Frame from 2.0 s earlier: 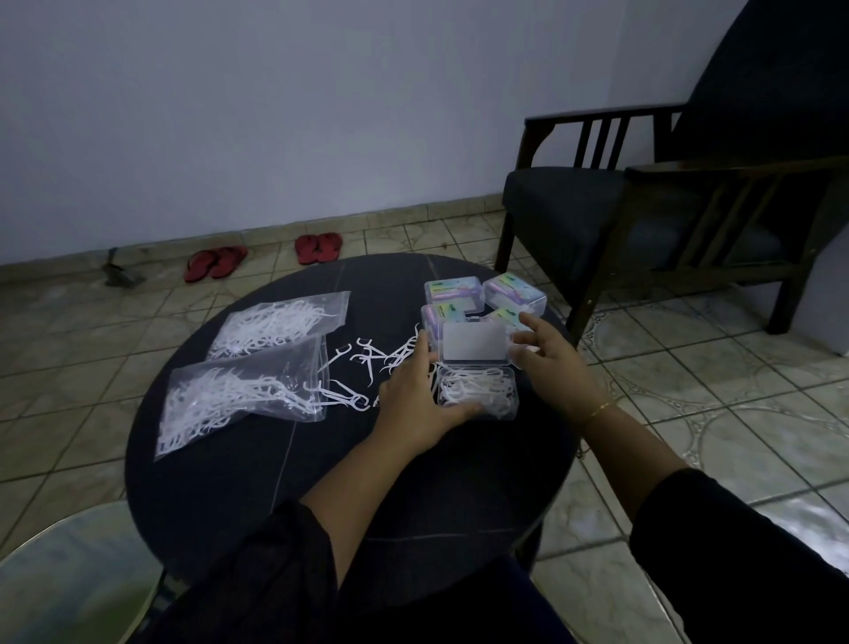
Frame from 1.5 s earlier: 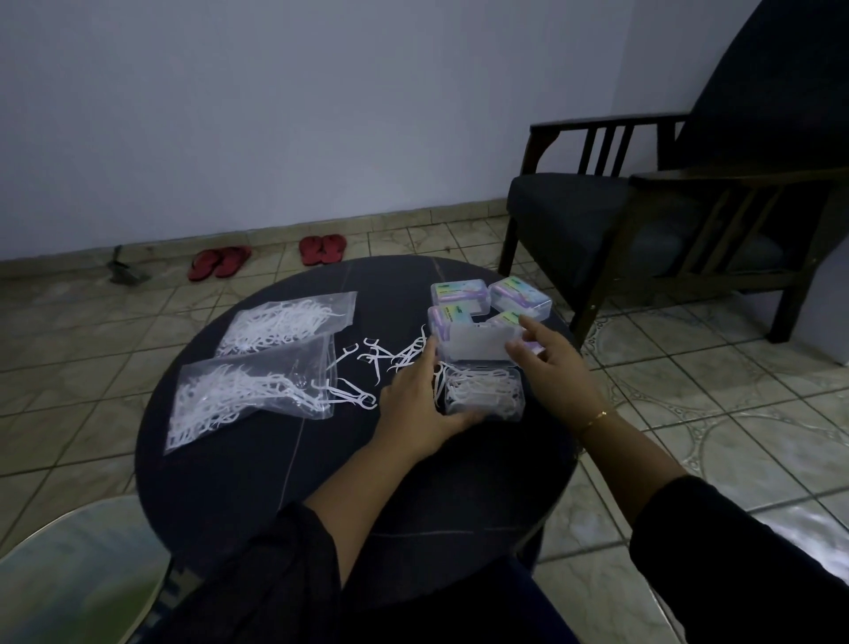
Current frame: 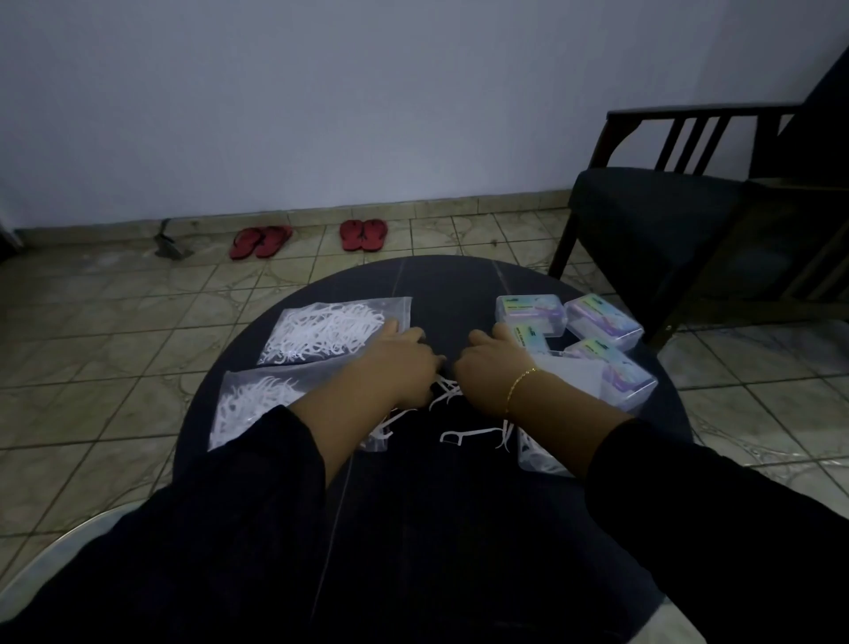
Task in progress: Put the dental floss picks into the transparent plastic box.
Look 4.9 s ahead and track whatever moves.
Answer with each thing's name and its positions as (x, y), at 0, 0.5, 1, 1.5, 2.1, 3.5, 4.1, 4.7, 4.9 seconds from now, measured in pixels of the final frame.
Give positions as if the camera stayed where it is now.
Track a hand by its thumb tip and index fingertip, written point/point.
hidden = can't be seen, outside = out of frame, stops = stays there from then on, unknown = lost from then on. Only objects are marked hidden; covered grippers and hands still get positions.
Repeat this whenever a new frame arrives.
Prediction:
small bunch of white floss picks: (442, 382) (438, 390) (452, 368) (483, 342) (538, 388) (552, 413) (558, 417) hidden hidden
left hand: (436, 383)/(443, 361) (431, 376)/(430, 372) (447, 367)/(442, 363) (469, 345)/(473, 345) (541, 395)/(529, 382) (513, 414)/(528, 380) (505, 412)/(519, 386) (513, 424)/(514, 389) (525, 439)/(519, 399)
right hand: (461, 375)/(464, 374) (458, 384)/(456, 373) (471, 352)/(467, 341) (542, 330)/(554, 330) (568, 418)/(570, 407) (601, 409)/(589, 395) (602, 425)/(587, 417) (601, 407)/(591, 380) (596, 411)/(579, 391)

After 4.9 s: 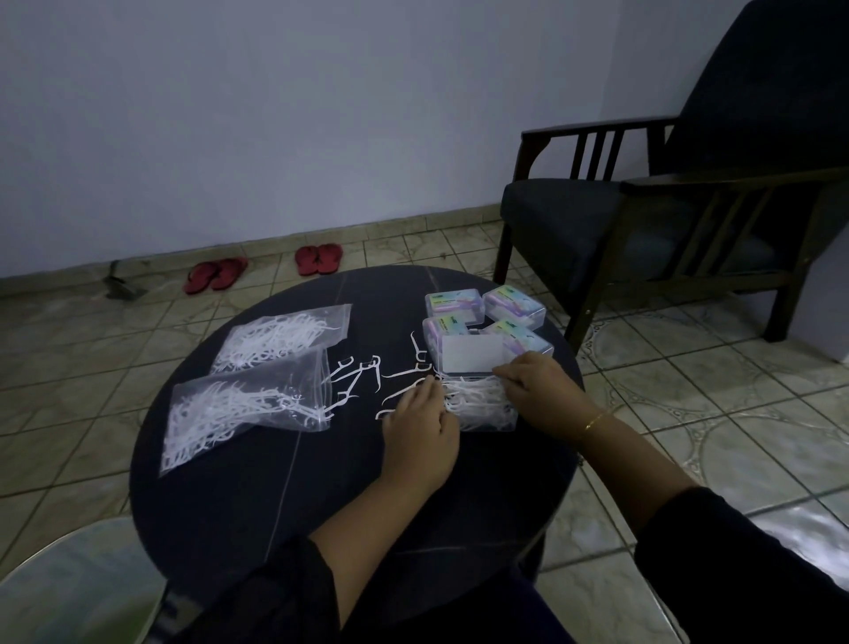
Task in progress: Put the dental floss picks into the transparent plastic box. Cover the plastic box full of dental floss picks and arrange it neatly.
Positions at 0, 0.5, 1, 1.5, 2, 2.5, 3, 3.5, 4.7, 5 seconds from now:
clear plastic box with labelled lid: (476, 398) (477, 395) (475, 398) (475, 397) (475, 397) (440, 361) (391, 295) (399, 303) (390, 307) (390, 307)
clear plastic box with labelled lid: (444, 329) (444, 329) (444, 329) (444, 329) (444, 329) (444, 329) (444, 329) (444, 329) (451, 368) (450, 379)
left hand: (444, 405)/(441, 374) (489, 415)/(421, 352) (489, 418)/(426, 348) (466, 410)/(441, 363) (456, 407)/(441, 364) (427, 366)/(409, 340) (380, 296)/(368, 284) (393, 306)/(399, 292) (428, 418)/(441, 408) (419, 392)/(410, 369)
right hand: (501, 375)/(491, 362) (515, 355)/(515, 315) (500, 387)/(503, 357) (499, 412)/(497, 391) (496, 412)/(495, 398) (467, 359)/(464, 347) (410, 290)/(405, 287) (427, 292)/(434, 290) (444, 375)/(458, 370) (452, 393)/(437, 363)

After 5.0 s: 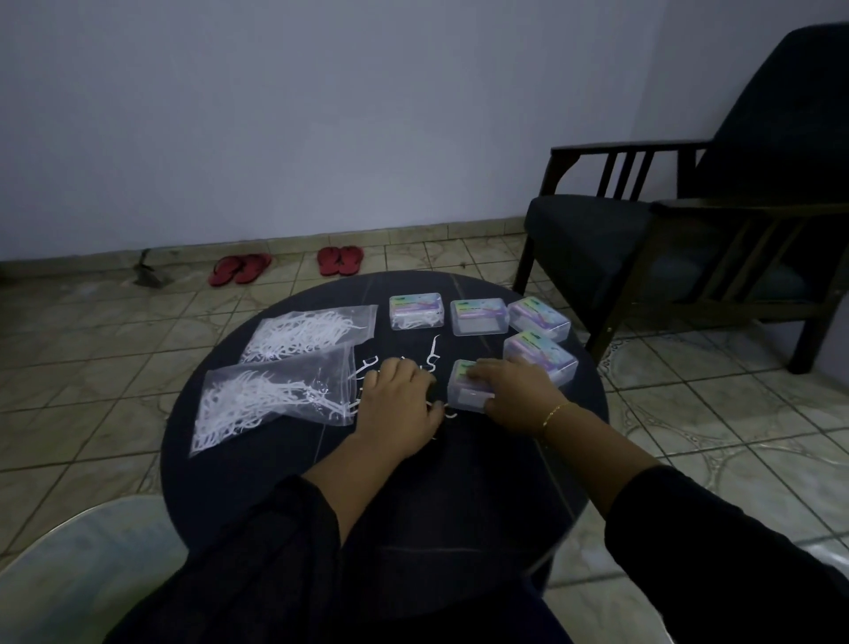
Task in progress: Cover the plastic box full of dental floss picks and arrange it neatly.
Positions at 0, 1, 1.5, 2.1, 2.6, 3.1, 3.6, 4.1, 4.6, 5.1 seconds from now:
clear plastic box with labelled lid: (474, 385) (481, 382) (491, 383) stops
small bunch of white floss picks: hidden (379, 375) (379, 375) hidden hidden (394, 377) (405, 383) (447, 366) (494, 386) hidden
small bunch of white floss picks: hidden hidden hidden (423, 420) (423, 420) (423, 420) (423, 420) (423, 420) (423, 420) (425, 399)
left hand: (443, 396)/(435, 372) (475, 401)/(441, 347) (487, 401)/(446, 346) (403, 380)/(387, 329) (386, 387)/(378, 329) (379, 370)/(388, 353) (393, 393)/(392, 380) (437, 365)/(441, 360) (480, 370)/(488, 358) (415, 395)/(404, 398)
right hand: (476, 399)/(462, 368) (482, 415)/(471, 384) (488, 345)/(494, 301) (452, 361)/(436, 337) (430, 365)/(435, 353) (422, 364)/(427, 367) (432, 371)/(424, 369) (485, 337)/(471, 326) (517, 348)/(500, 343) (439, 396)/(444, 394)

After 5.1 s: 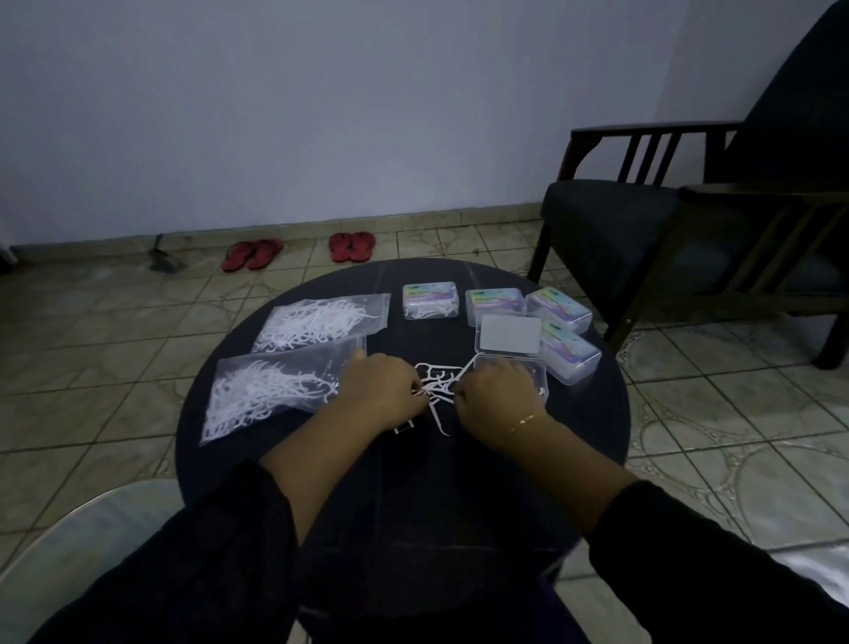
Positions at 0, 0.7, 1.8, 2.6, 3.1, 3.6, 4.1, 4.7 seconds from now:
small bunch of white floss picks: (439, 390) (432, 390) (441, 377) (513, 357) (506, 384) hidden hidden hidden
left hand: (429, 387)/(418, 390) (403, 380)/(410, 380) (421, 395)/(421, 392) (489, 366)/(501, 362) (442, 363)/(448, 355) (387, 386)/(380, 387) (400, 387)/(385, 382) (444, 388)/(413, 387)
right hand: (455, 389)/(459, 386) (435, 404)/(451, 395) (510, 371)/(522, 358) (537, 348)/(540, 334) (510, 344)/(503, 338) (443, 360)/(439, 341) (435, 355)/(434, 341) (432, 357)/(434, 344)

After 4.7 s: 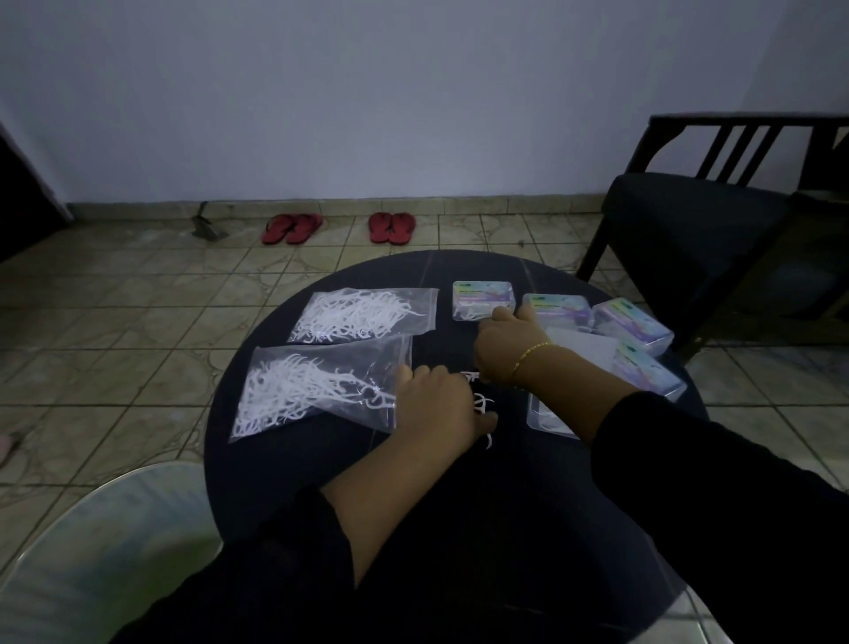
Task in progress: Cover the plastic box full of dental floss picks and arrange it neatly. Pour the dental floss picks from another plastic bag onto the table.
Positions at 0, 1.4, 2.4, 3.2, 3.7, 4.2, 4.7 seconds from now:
clear zip bag of floss picks: (320, 385) (320, 385) (328, 382) (340, 390) (370, 370) (390, 353) (383, 347)
small bunch of white floss picks: (482, 405) (519, 381) hidden hidden hidden hidden hidden
left hand: (495, 406)/(460, 399) (522, 386)/(518, 383) (407, 404)/(399, 330) (336, 441)/(322, 338) (330, 398)/(327, 344) (341, 374)/(348, 309) (317, 378)/(322, 303)
right hand: (482, 368)/(484, 352) (592, 390)/(587, 367) (452, 382)/(447, 389) (403, 385)/(416, 403) (442, 397)/(430, 399) (438, 407)/(438, 386) (429, 426)/(437, 391)

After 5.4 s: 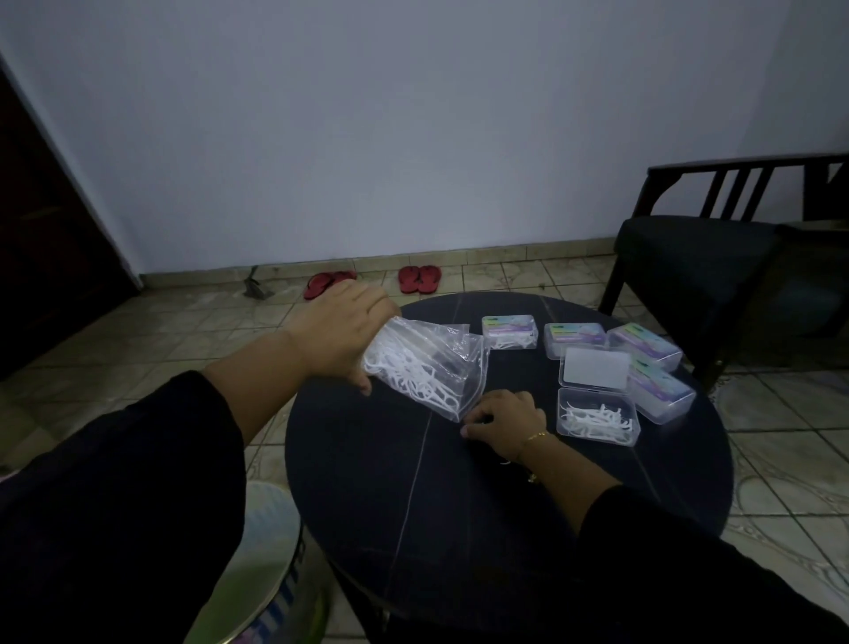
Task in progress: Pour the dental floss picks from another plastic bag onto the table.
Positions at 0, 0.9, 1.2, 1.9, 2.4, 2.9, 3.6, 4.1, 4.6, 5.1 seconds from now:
clear zip bag of floss picks: (424, 364) (429, 362) (433, 360) (433, 361) (427, 357) (434, 361) (432, 364) (432, 366) (432, 363) (434, 347)
pile of white floss picks: hidden hidden hidden (474, 420) (469, 412) (457, 424) (466, 436) stops
left hand: (378, 393)/(397, 310) (376, 376)/(410, 301) (384, 378)/(415, 297) (384, 375)/(411, 306) (373, 377)/(411, 298) (396, 371)/(411, 306) (380, 376)/(424, 305) (375, 377)/(427, 308) (383, 352)/(431, 300) (399, 340)/(437, 284)
right hand: (459, 428)/(462, 425) (462, 429)/(468, 418) (450, 423)/(477, 427) (453, 438)/(472, 391) (473, 417)/(476, 410) (442, 435)/(462, 400) (468, 415)/(475, 398) (476, 394)/(474, 416) (461, 421)/(471, 399) (463, 398)/(463, 397)

